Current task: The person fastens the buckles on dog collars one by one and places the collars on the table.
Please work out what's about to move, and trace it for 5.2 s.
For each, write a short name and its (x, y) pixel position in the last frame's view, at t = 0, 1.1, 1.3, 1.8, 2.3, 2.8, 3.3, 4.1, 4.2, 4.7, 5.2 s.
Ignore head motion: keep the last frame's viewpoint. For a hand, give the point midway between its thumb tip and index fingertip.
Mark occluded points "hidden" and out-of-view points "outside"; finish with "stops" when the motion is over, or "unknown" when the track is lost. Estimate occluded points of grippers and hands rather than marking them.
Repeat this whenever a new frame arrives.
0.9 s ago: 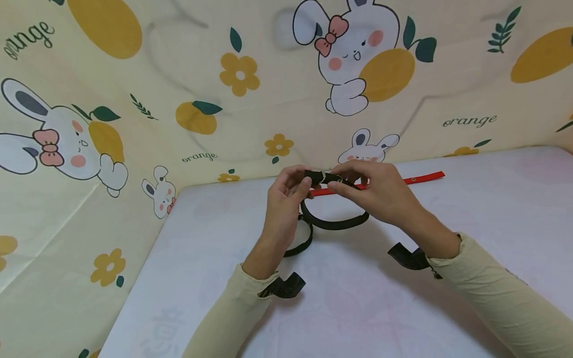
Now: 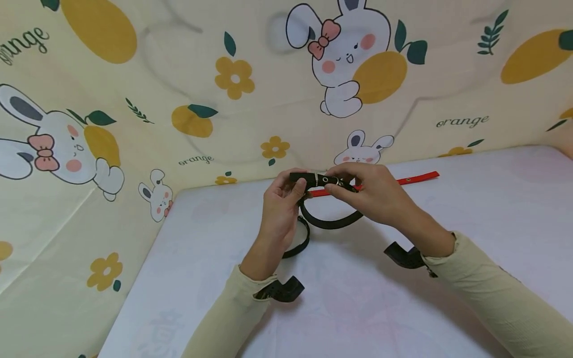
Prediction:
black dog collar: (333, 201) (329, 200) (328, 199) (325, 193) (325, 193) (326, 194) (326, 192) (324, 185) (324, 186) (325, 187) (324, 198)
left hand: (313, 175) (308, 174) (305, 172) (310, 173) (315, 177) (316, 178) (314, 176) (305, 172) (305, 172) (308, 173) (323, 186)
right hand: (331, 184) (331, 184) (332, 183) (335, 174) (335, 172) (334, 175) (335, 176) (344, 168) (344, 168) (344, 173) (340, 178)

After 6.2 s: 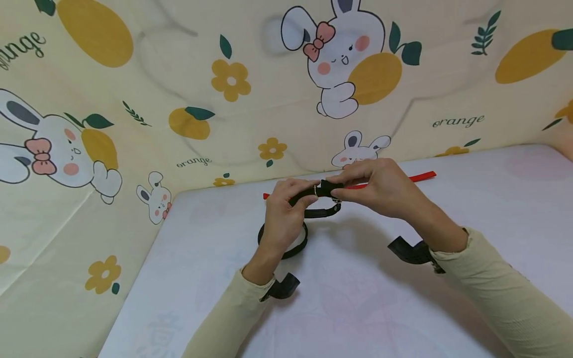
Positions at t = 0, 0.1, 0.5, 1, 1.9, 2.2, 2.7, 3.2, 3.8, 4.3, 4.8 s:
black dog collar: (318, 200) (318, 200) (315, 202) (314, 204) (322, 194) (327, 190) (333, 191) (323, 187) (324, 189) (329, 198) (335, 220)
left hand: (324, 190) (325, 190) (324, 188) (324, 187) (305, 175) (302, 174) (310, 174) (299, 171) (303, 175) (310, 198) (319, 218)
right hand: (335, 189) (336, 191) (336, 193) (335, 195) (336, 182) (341, 164) (348, 164) (346, 180) (349, 183) (351, 192) (356, 215)

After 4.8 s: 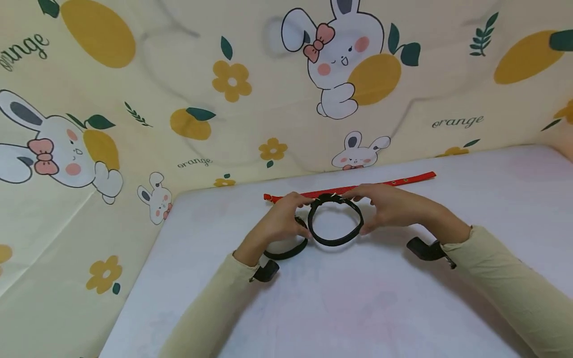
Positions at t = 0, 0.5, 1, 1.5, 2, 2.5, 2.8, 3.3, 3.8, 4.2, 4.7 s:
black dog collar: (335, 220) (342, 231) stops
red dog collar: (347, 189) (347, 189) (347, 189) (347, 189) (347, 189) (349, 191) (346, 192) (342, 195) (344, 184) (339, 193) (335, 202)
left hand: (319, 218) (325, 228) (301, 204) (266, 193) (270, 197) (268, 199) (267, 202) (265, 192) (256, 173) (256, 162) (276, 168)
right hand: (356, 215) (361, 226) (371, 202) (401, 174) (432, 168) (425, 170) (414, 176) (413, 170) (421, 147) (415, 140) (394, 149)

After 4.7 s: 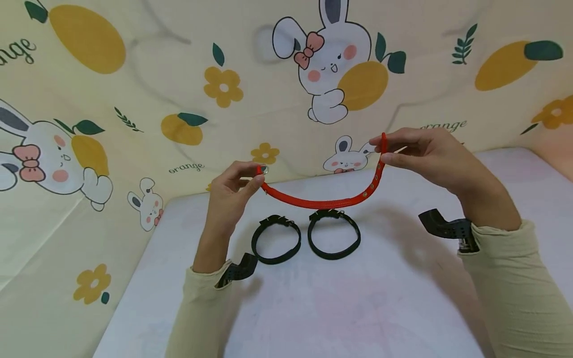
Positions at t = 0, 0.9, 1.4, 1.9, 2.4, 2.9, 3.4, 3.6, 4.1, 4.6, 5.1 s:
red dog collar: (326, 205) (334, 207) (337, 204) (339, 205) (339, 207) (337, 208) (336, 211) (336, 209) (332, 199) (337, 202) (337, 206)
left hand: (268, 172) (298, 185) (307, 185) (316, 190) (319, 192) (320, 193) (321, 194) (319, 192) (302, 180) (307, 181) (316, 186)
right hand: (382, 152) (355, 171) (343, 184) (335, 194) (333, 197) (333, 198) (330, 200) (329, 199) (340, 187) (341, 186) (337, 192)

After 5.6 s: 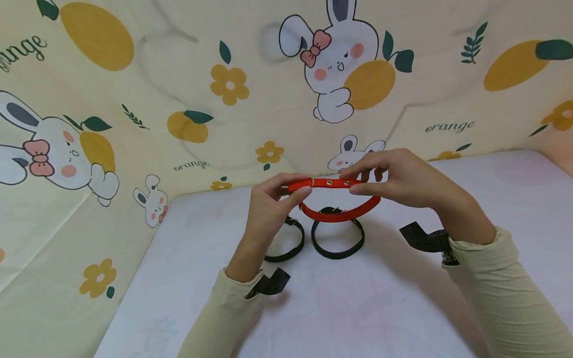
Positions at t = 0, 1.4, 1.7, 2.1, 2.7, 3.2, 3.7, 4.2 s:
red dog collar: (338, 200) (332, 213) (333, 202) (329, 203) (328, 202) (326, 208) (325, 204) (329, 204)
right hand: (350, 186) (335, 194) (343, 180) (334, 184) (324, 174) (327, 184) (323, 185) (321, 184)

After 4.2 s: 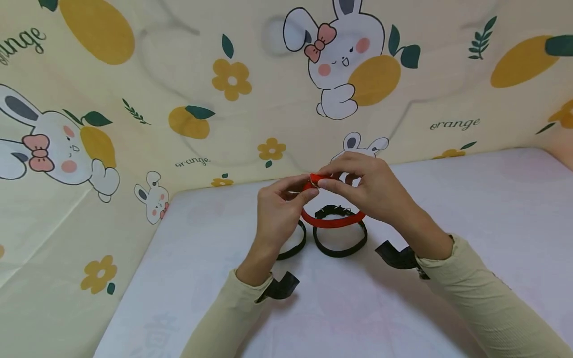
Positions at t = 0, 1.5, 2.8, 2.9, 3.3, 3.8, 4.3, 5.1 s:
left hand: (322, 183) (319, 184) (308, 174) (306, 172) (315, 176) (312, 176) (315, 177) (323, 187)
right hand: (325, 181) (329, 178) (329, 183) (332, 180) (334, 182) (338, 179) (342, 176) (332, 188)

